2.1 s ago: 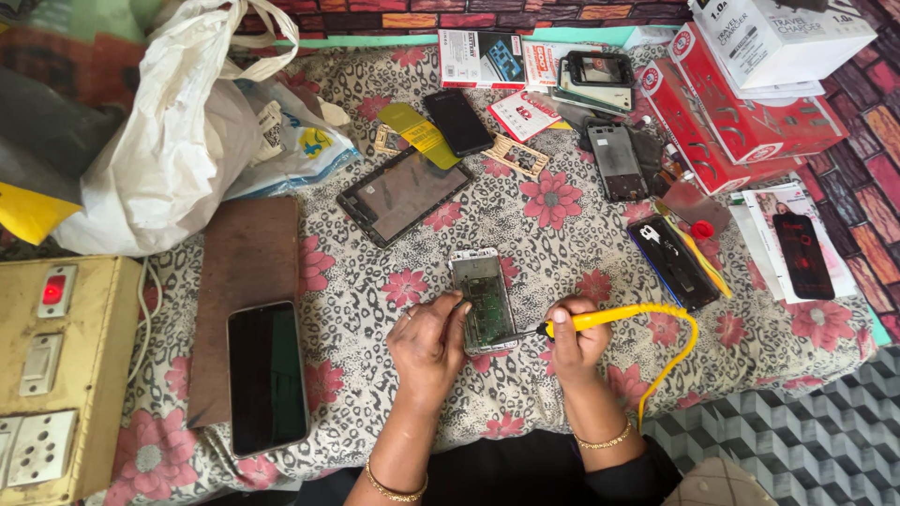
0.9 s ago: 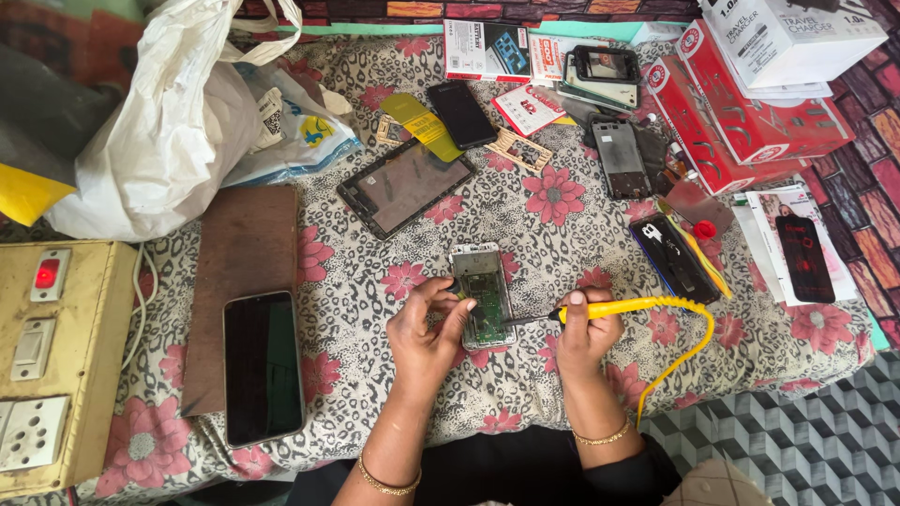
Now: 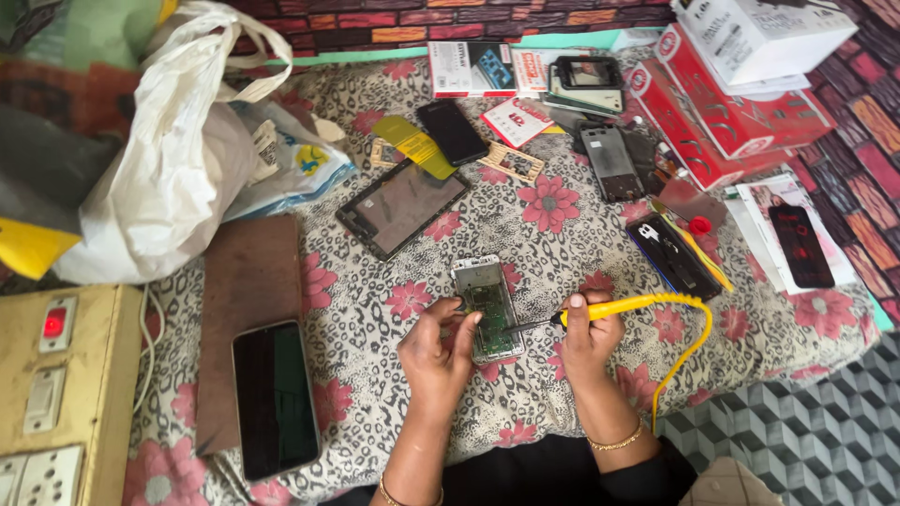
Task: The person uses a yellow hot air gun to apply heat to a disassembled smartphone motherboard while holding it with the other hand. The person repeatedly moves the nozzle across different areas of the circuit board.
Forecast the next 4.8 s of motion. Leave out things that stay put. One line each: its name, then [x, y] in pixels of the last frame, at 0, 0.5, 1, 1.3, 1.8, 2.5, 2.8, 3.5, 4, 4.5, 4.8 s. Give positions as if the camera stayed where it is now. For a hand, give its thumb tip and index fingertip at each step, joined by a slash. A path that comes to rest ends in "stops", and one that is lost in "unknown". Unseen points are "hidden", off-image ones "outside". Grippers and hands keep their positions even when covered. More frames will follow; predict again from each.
yellow soldering iron: [598, 311] [600, 303] [607, 289] [605, 288] [597, 290] [591, 289] [587, 291] [587, 294] [577, 298] [583, 304] [578, 307]
right hand: [576, 299]/[574, 304] [575, 289]/[577, 294] [586, 278]/[582, 284] [583, 277]/[580, 281] [573, 281]/[571, 283] [563, 284]/[560, 285] [560, 286]/[558, 285] [559, 292]/[557, 290] [551, 298]/[547, 293] [558, 305]/[553, 300] [552, 308]/[548, 308]

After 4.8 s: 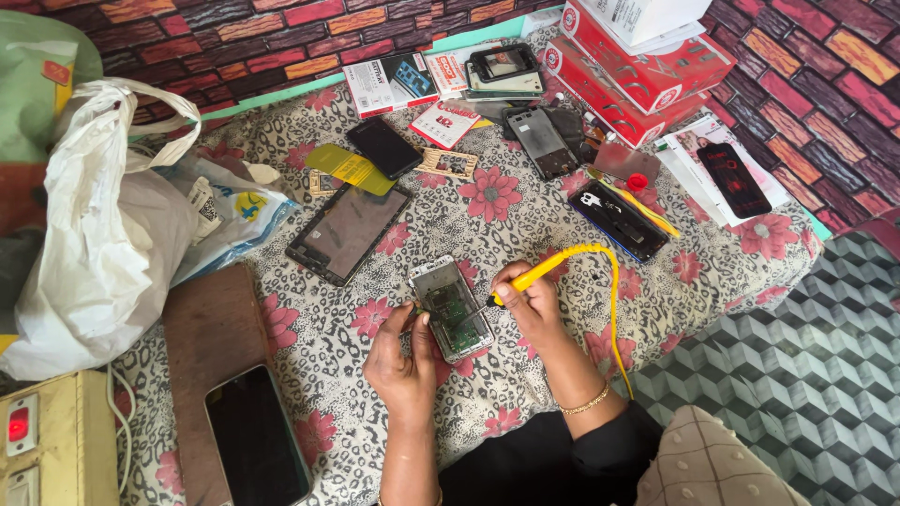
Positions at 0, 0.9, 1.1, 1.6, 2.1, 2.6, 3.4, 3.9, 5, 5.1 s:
yellow soldering iron: [526, 280] [524, 284] [523, 285] [542, 274] [541, 272] stops
left hand: [423, 316]/[405, 307] [421, 315]/[403, 306] [420, 314]/[403, 306] [419, 315]/[403, 306] [422, 315]/[404, 307] [419, 315]/[404, 307] [415, 317]/[393, 316] [411, 319]/[390, 318] [418, 317]/[392, 308] [419, 316]/[392, 308]
right hand: [501, 286]/[499, 287] [497, 290]/[500, 294] [498, 289]/[501, 296] [518, 272]/[523, 285] [517, 270]/[521, 284] [516, 265]/[520, 275] [513, 262]/[516, 270] [504, 269]/[505, 265] stops

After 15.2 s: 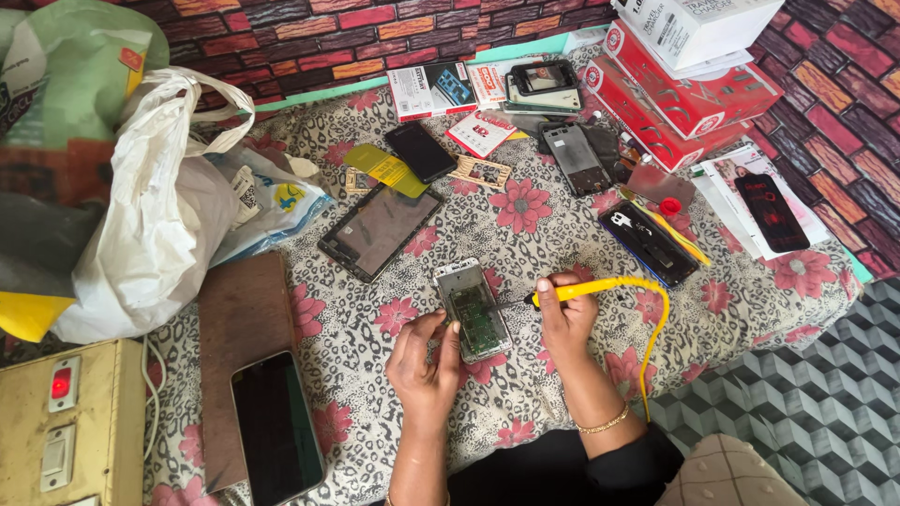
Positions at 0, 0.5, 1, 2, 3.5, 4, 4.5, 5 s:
right hand: [543, 283]/[543, 288] [550, 283]/[548, 297] [552, 285]/[548, 301] [544, 296]/[541, 309] [541, 295]/[538, 307] [549, 288]/[549, 305] [552, 281]/[552, 289] [551, 280]/[550, 288]

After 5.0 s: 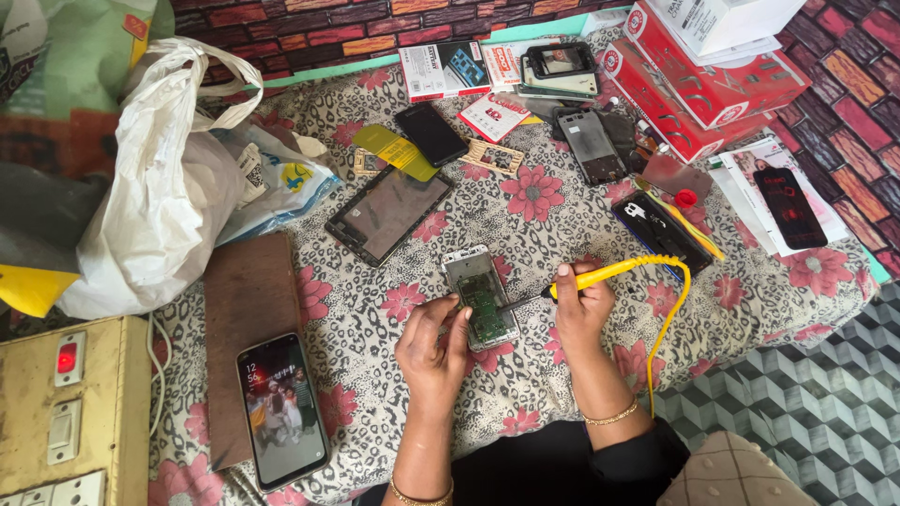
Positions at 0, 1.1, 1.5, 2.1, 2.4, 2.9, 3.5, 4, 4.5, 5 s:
left hand: [467, 310]/[452, 301] [455, 313]/[435, 295] [462, 312]/[452, 294] [467, 311]/[459, 292] [467, 311]/[457, 291] stops

